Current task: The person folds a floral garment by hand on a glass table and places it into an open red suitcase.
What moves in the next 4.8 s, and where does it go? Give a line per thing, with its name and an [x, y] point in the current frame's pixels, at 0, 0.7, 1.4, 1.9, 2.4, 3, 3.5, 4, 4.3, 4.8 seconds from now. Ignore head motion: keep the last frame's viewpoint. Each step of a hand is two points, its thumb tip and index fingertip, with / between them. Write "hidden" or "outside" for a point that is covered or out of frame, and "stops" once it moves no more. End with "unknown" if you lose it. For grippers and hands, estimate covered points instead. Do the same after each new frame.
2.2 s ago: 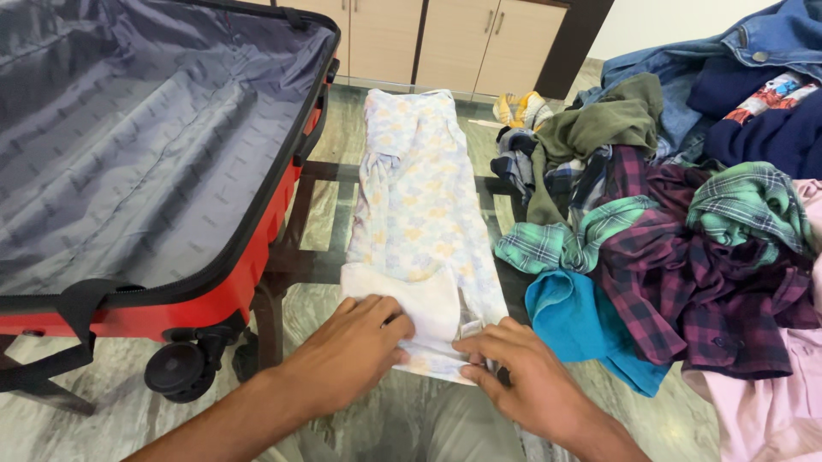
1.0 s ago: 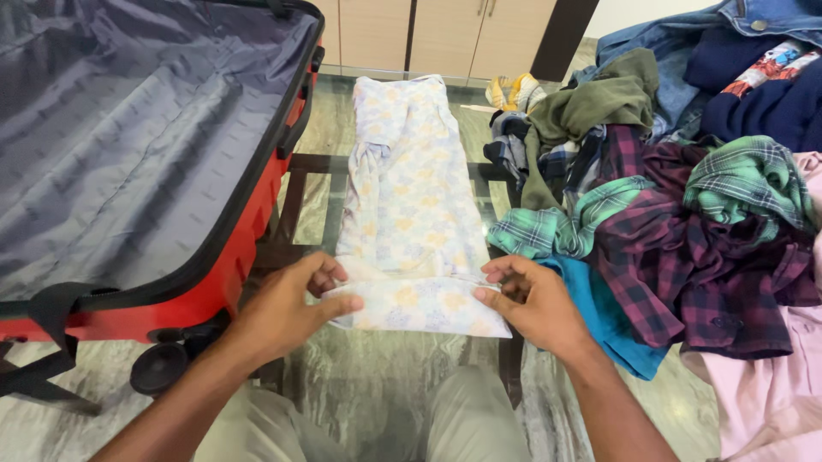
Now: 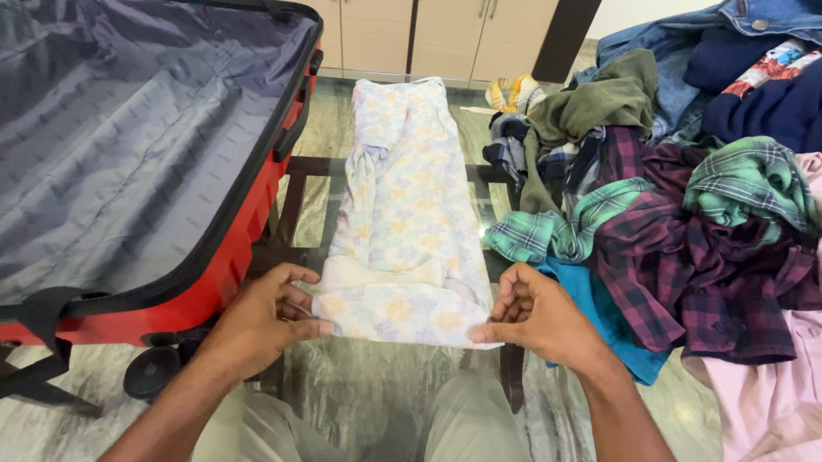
white floral garment: [408, 214] [399, 208] [398, 216] [400, 217] [401, 214] [406, 217] [410, 227] [407, 219] [404, 231] [409, 223]
left hand: [328, 327]/[318, 286] [345, 305]/[337, 266] [330, 282]/[314, 293] [336, 299]/[314, 271] [419, 291]/[408, 287] [407, 350]/[401, 288] [364, 370]/[369, 305] [342, 357]/[355, 315] [335, 356]/[345, 337] [354, 268]/[355, 275]
right hand: [476, 332]/[499, 301] [350, 289]/[358, 278] [456, 316]/[466, 281] [469, 302]/[473, 289] [460, 296]/[457, 301] [412, 368]/[420, 289] [467, 370]/[482, 286] [473, 360]/[449, 327] [491, 380]/[455, 351] [476, 281]/[464, 285]

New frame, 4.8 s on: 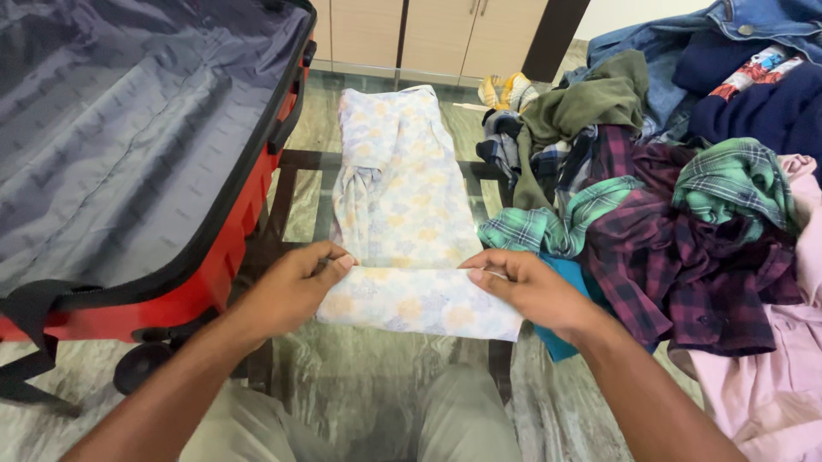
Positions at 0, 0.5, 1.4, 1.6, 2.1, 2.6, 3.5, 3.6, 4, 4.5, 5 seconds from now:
left hand: [352, 263]/[353, 271] [340, 284]/[318, 273] [400, 339]/[394, 275] [393, 343]/[390, 277] [363, 346]/[367, 281] [337, 312]/[349, 287] [333, 247]/[314, 252] [335, 258]/[305, 255] [360, 281]/[307, 251] [400, 280]/[364, 234] [368, 248]/[332, 242]
right hand: [474, 277]/[461, 281] [502, 294]/[502, 271] [407, 344]/[414, 276] [413, 346]/[416, 276] [468, 344]/[486, 274] [481, 330]/[466, 300] [477, 251]/[468, 259] [479, 261]/[473, 257] [482, 276]/[476, 257] [482, 299]/[485, 262] [478, 287]/[494, 255]

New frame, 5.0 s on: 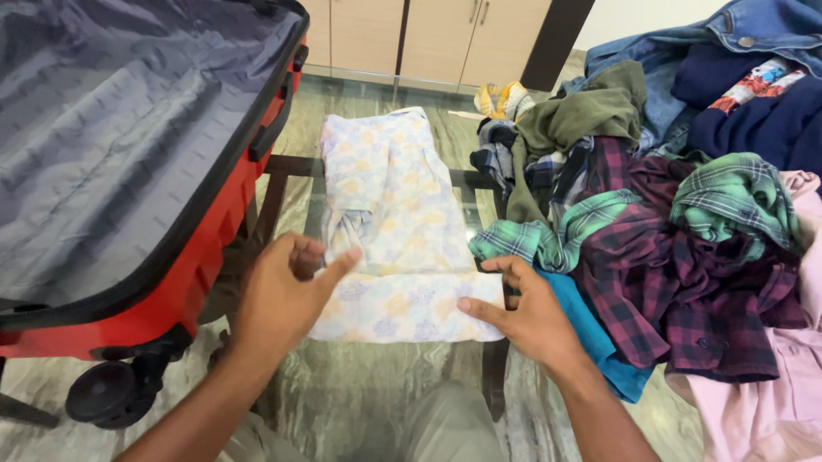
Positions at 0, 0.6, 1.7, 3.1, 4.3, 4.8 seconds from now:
left hand: [352, 264]/[316, 256] [335, 296]/[299, 286] [378, 353]/[383, 285] [326, 270]/[291, 251] [320, 320]/[298, 317] [298, 330]/[274, 300]
right hand: [466, 305]/[484, 272] [468, 297]/[495, 270] [423, 369]/[433, 286] [471, 274]/[476, 257] [468, 332]/[484, 330] [486, 317]/[497, 305]

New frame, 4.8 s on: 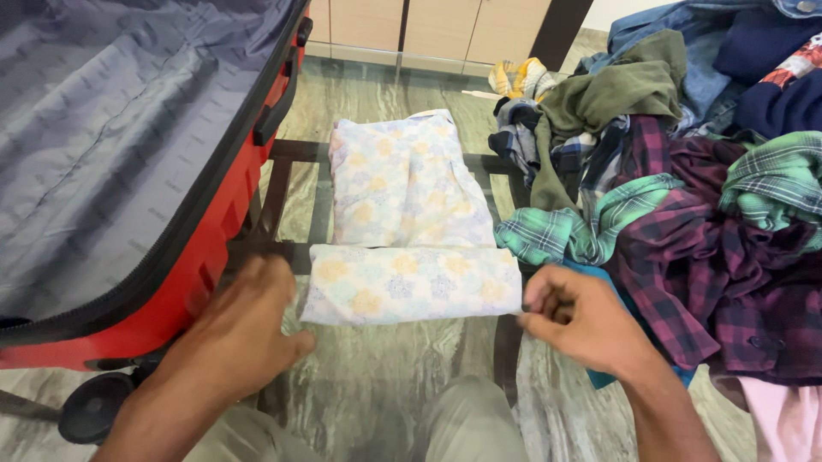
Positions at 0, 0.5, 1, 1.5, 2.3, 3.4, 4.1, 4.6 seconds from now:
white floral garment: [410, 222] [402, 218] [410, 217] [408, 213] [409, 235] [400, 231] [401, 226] [392, 223]
left hand: [313, 335]/[285, 301] [413, 301]/[397, 241] [370, 338]/[377, 232] [371, 350]/[378, 239] [364, 246]/[341, 225] [338, 321]/[297, 311] [343, 281]/[324, 278] [322, 296]/[301, 291]
right hand: [518, 316]/[530, 303] [409, 331]/[418, 247] [471, 323]/[479, 228] [496, 289]/[472, 267] [506, 296]/[489, 262] [517, 273]/[531, 281] [492, 300]/[504, 305] [498, 291]/[511, 295]

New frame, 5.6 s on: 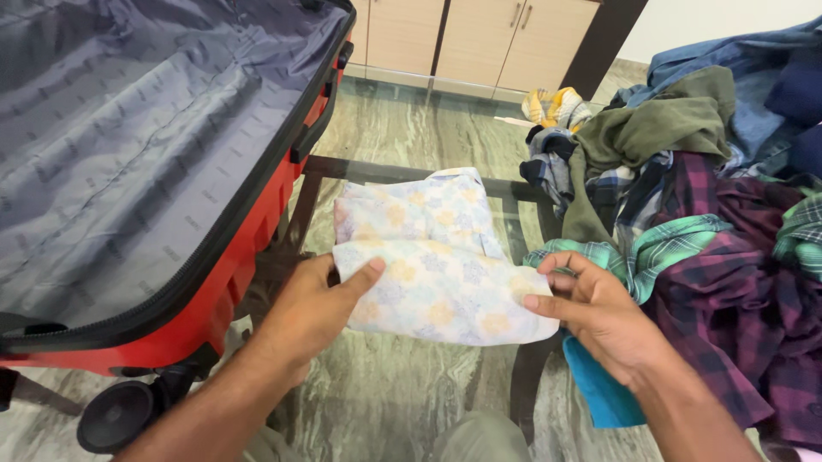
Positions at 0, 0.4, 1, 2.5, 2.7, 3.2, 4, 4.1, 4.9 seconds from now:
white floral garment: [430, 261] [431, 263] [425, 267] [429, 258] [432, 264] [455, 260] [438, 292] [440, 291] [425, 289]
left hand: [380, 266]/[380, 272] [371, 258]/[342, 255] [367, 264]/[332, 249] [414, 353]/[411, 257] [384, 353]/[401, 257] [400, 252]/[366, 224] [376, 251]/[335, 210] [389, 255]/[373, 220] [454, 349]/[442, 268]
right hand: [533, 300]/[538, 274] [522, 282]/[529, 249] [502, 271]/[520, 254] [514, 340]/[477, 274] [517, 330]/[487, 286] [525, 261]/[515, 248] [491, 277]/[539, 255] [495, 266]/[536, 236] [445, 263]/[454, 242]

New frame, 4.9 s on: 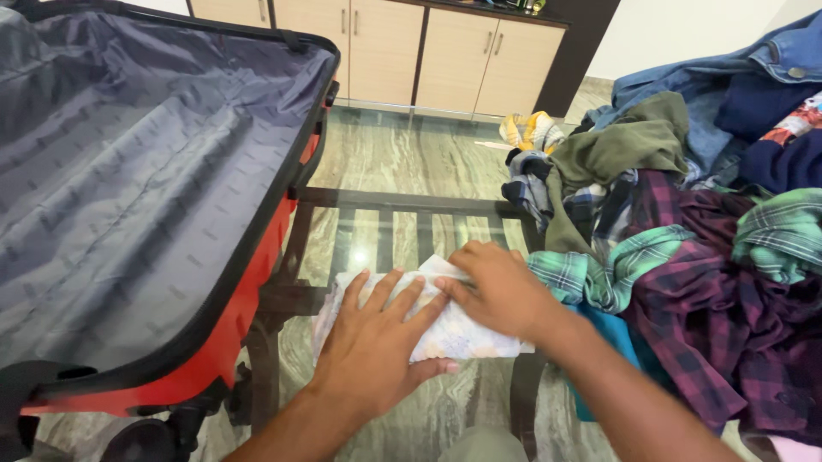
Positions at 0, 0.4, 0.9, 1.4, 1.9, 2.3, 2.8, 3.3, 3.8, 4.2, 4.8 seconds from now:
white floral garment: [425, 314] [429, 319] [432, 319] [448, 308] [444, 291] [434, 307] [427, 309] [428, 274] [424, 225] [335, 147] [89, 154]
left hand: [456, 371]/[440, 293] [448, 371]/[424, 276] [442, 356]/[432, 294] [425, 324]/[392, 254] [374, 262]/[366, 271] [387, 292]/[321, 273] [385, 299]/[340, 298] [381, 277]/[354, 243] [364, 222]/[334, 189] [250, 134]/[217, 99] outside
right hand: [442, 288]/[449, 267] [443, 346]/[454, 277] [503, 371]/[462, 278] [493, 328]/[480, 295] [529, 268]/[502, 270] [499, 286]/[511, 288] [486, 299]/[492, 315] [493, 275]/[490, 258] [510, 229]/[499, 208] [442, 151]/[433, 131] [204, 119]/[208, 113]

